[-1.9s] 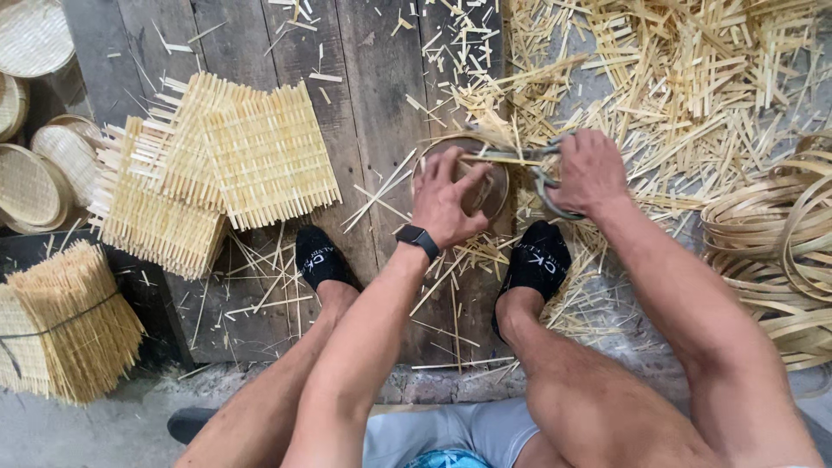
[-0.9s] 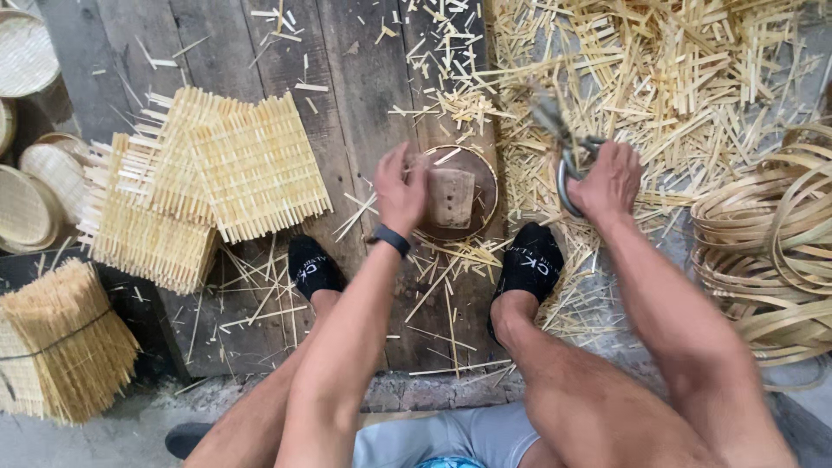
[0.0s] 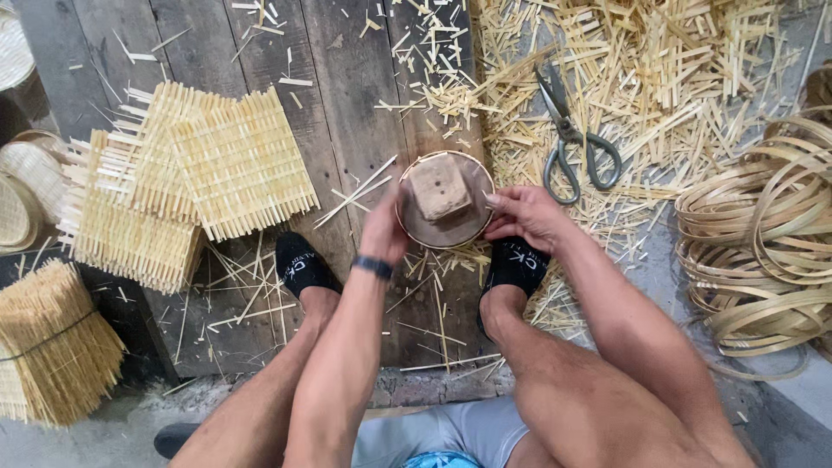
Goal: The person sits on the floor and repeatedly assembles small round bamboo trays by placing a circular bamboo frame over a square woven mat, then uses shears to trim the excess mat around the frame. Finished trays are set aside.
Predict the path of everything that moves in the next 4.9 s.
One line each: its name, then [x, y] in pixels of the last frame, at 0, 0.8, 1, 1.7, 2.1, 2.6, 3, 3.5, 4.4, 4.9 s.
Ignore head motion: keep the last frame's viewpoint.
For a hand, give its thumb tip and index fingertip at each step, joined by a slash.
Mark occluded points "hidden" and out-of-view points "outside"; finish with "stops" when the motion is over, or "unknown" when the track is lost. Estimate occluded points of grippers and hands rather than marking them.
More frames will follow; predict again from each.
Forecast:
round wooden mold with block handle: [446, 199] [438, 200] [444, 202] [516, 217] [468, 213] [425, 191] [444, 216] hidden hidden hidden
small round bamboo tray: [446, 200] [438, 201] [430, 183] [405, 193] hidden hidden hidden hidden hidden hidden
woven bamboo mat: [244, 164] [244, 164] [244, 164] [244, 164] [244, 164] [243, 166] [392, 156] [423, 191] stops
thin bamboo ring: hidden hidden hidden hidden hidden hidden hidden [795, 225] outside outside
left hand: [393, 187]/[410, 185] [414, 218]/[418, 216] [415, 217]/[410, 207] [377, 206]/[378, 203] [447, 193]/[454, 201] [272, 201]/[263, 170] [348, 201]/[356, 197] [365, 233]/[376, 222] [331, 189]/[311, 174] [301, 183]/[271, 167]
right hand: [493, 199]/[490, 204] [478, 202]/[480, 214] [470, 204]/[475, 193] [544, 205]/[524, 199] [506, 207]/[481, 195] [465, 195]/[457, 200] [516, 166]/[486, 166] [473, 187]/[474, 172] [755, 199]/[794, 200] outside

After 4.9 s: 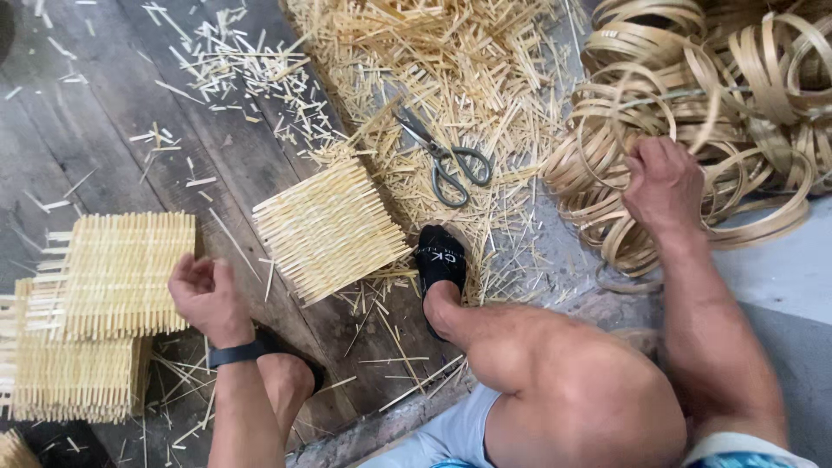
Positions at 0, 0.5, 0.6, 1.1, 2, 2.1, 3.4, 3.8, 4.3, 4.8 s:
woven bamboo mat: [330, 230] [330, 230] [330, 230] [330, 230] [330, 230] [330, 230] [334, 211] [334, 230] [340, 229] [346, 245]
thin bamboo ring: [627, 134] [345, 237] [329, 251] [316, 258] [331, 234] [329, 235] [326, 225] [325, 231] [334, 231] [341, 248]
left hand: [218, 255]/[187, 249] [254, 204]/[296, 226] [241, 218]/[278, 254] [251, 240]/[275, 267] [295, 245]/[287, 242] [295, 245]/[286, 241] [309, 196]/[309, 191] [310, 192]/[314, 194] [308, 182]/[308, 185] [356, 281]/[350, 274]
right hand: [630, 158]/[636, 156] [407, 169]/[401, 170] [374, 174]/[366, 186] [330, 172]/[347, 189] [367, 204]/[369, 196] [367, 204]/[368, 197] [334, 270]/[306, 232] [312, 187]/[331, 191] [321, 157]/[333, 166] [458, 181]/[468, 181]

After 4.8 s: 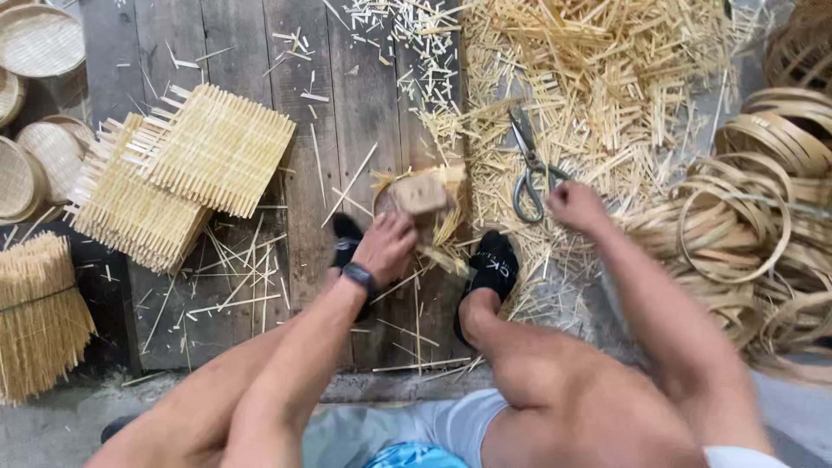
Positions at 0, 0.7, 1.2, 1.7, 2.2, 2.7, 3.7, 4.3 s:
large metal shears: [533, 162] [529, 206] [486, 182] [488, 175] [480, 179] [470, 179] [491, 180] [473, 171]
round wooden mold with block handle: [415, 204] [423, 183] [422, 186] [412, 186] [421, 188] [428, 198] [420, 183] [429, 189]
woven bamboo mat: [421, 208] [427, 183] [424, 186] [412, 185] [418, 185] [427, 195] [420, 179] [429, 187]
thin bamboo ring: [419, 208] [423, 184] [422, 187] [412, 186] [418, 186] [427, 196] [420, 182] [429, 188]
left hand: [413, 245]/[412, 235] [443, 214]/[431, 157] [436, 218]/[412, 160] [437, 208]/[394, 161] [425, 210]/[417, 156] [425, 223]/[446, 177] [437, 210]/[392, 159] [425, 226]/[432, 163]
right hand: [544, 197]/[553, 202] [512, 226]/[534, 228] [510, 192]/[521, 186] [505, 185]/[518, 179] [497, 193]/[515, 178] [499, 189]/[513, 179] [507, 189]/[524, 184] [499, 183]/[517, 175]

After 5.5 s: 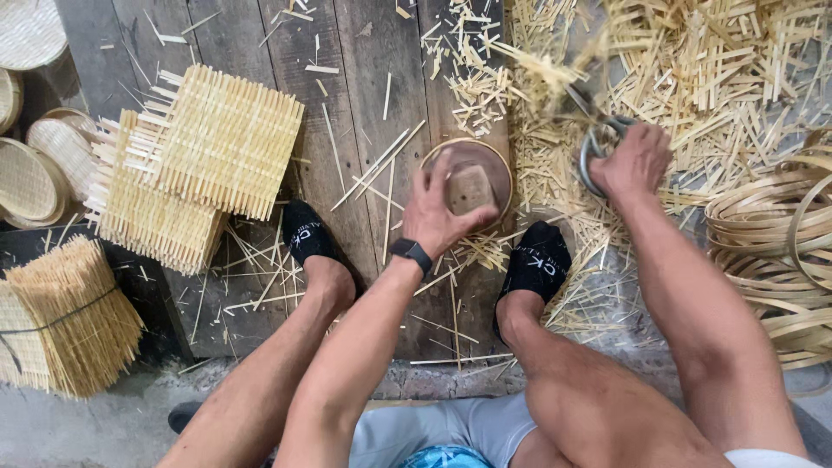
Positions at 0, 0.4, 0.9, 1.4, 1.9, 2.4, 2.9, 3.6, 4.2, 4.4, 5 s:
round wooden mold with block handle: [467, 187] [475, 201] [478, 203] [476, 204] [470, 189] [478, 196] [501, 203] [546, 206] [479, 201] [447, 190] [440, 178]
woven bamboo mat: [467, 186] [475, 199] [479, 201] [476, 204] [470, 190] [465, 180] [450, 179] [438, 221] hidden hidden hidden
woven bamboo mat: [229, 140] [229, 140] [229, 140] [229, 140] [229, 140] [229, 140] [229, 140] [229, 140] [229, 140] [229, 140] [201, 120]
thin bamboo ring: [467, 186] [475, 199] [479, 201] [476, 204] [470, 190] [466, 183] [450, 179] [438, 221] hidden hidden hidden
left hand: [485, 216]/[444, 156] [465, 157]/[464, 153] [437, 160]/[431, 147] [439, 195]/[429, 186] [455, 218]/[457, 218] [438, 201]/[447, 177] [403, 155]/[427, 173] [400, 217]/[402, 216] [450, 188]/[458, 191] [399, 171]/[388, 160] [235, 181]/[218, 155]
right hand: [588, 150]/[626, 136] [507, 183]/[510, 176] [512, 197]/[517, 189] [517, 195]/[521, 195] [502, 212]/[499, 219] [469, 209]/[502, 169] [522, 196]/[500, 172] [580, 205]/[554, 178] [528, 188]/[496, 181] [480, 199]/[486, 191] [507, 190]/[496, 194]

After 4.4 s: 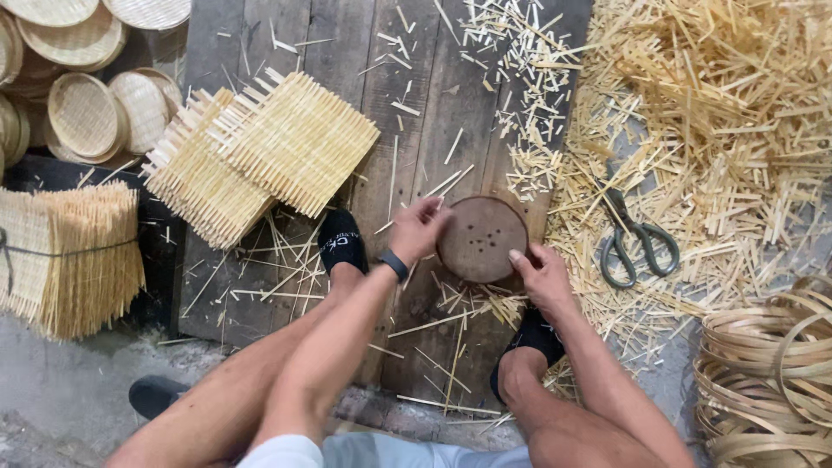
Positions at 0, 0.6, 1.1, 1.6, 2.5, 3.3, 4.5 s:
woven bamboo mat: [303, 143] [299, 115] [482, 229] [478, 223] [480, 232] stops
thin bamboo ring: [810, 367] [810, 367] [810, 367] [810, 367] outside [564, 361] [491, 273]
left hand: [447, 210]/[438, 198] [305, 174]/[302, 148] [459, 289]/[470, 257] [432, 223]/[428, 213] [399, 197]/[370, 173] [510, 277]/[535, 272] [445, 205]/[446, 228]
right hand: [513, 254]/[517, 250] [538, 254]/[525, 254] [521, 237]/[524, 227] [517, 233]/[528, 225] [790, 387]/[798, 395] [558, 303]/[576, 285] [566, 233]/[538, 253]

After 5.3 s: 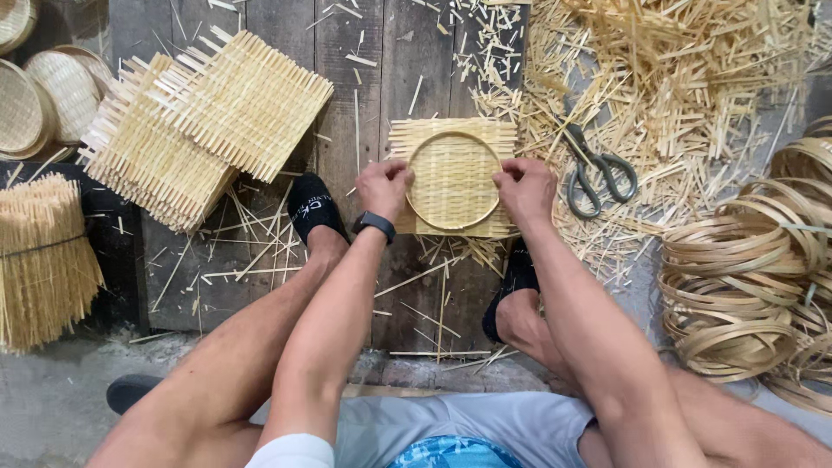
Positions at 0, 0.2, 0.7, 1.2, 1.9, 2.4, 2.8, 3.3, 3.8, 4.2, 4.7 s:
large metal shears: [586, 156] [586, 156] [586, 156] [586, 156] [586, 156] [586, 156] [586, 156] [586, 156] [586, 156] [588, 162] [579, 213]
round wooden mold with block handle: hidden hidden hidden hidden hidden hidden hidden hidden [487, 176] [464, 168] [473, 156]
woven bamboo mat: [452, 177] [452, 177] [452, 177] [452, 177] [467, 165] [476, 166] [467, 161] [454, 182] [492, 148] [469, 167] [475, 155]
thin bamboo ring: [452, 181] [452, 180] [452, 183] [451, 181] [455, 172] [462, 168] [458, 166] [457, 170] [500, 157] [482, 162] [489, 141]
left hand: [407, 172]/[401, 164] [406, 173]/[400, 166] [406, 170]/[400, 163] [409, 177]/[403, 168] [453, 134]/[455, 125] [457, 141]/[456, 128] [451, 132]/[453, 130] [453, 126]/[451, 141] [461, 172]/[464, 149] [468, 212]/[466, 160] [484, 171]/[484, 116]
right hand: [499, 173]/[506, 164] [496, 177]/[505, 169] [495, 172]/[501, 165] [495, 171]/[500, 164] [427, 224]/[428, 165] [432, 228]/[435, 176] [443, 199]/[448, 153] [465, 132]/[469, 157] [665, 189]/[679, 201] [584, 198]/[612, 173] [563, 225]/[578, 234]

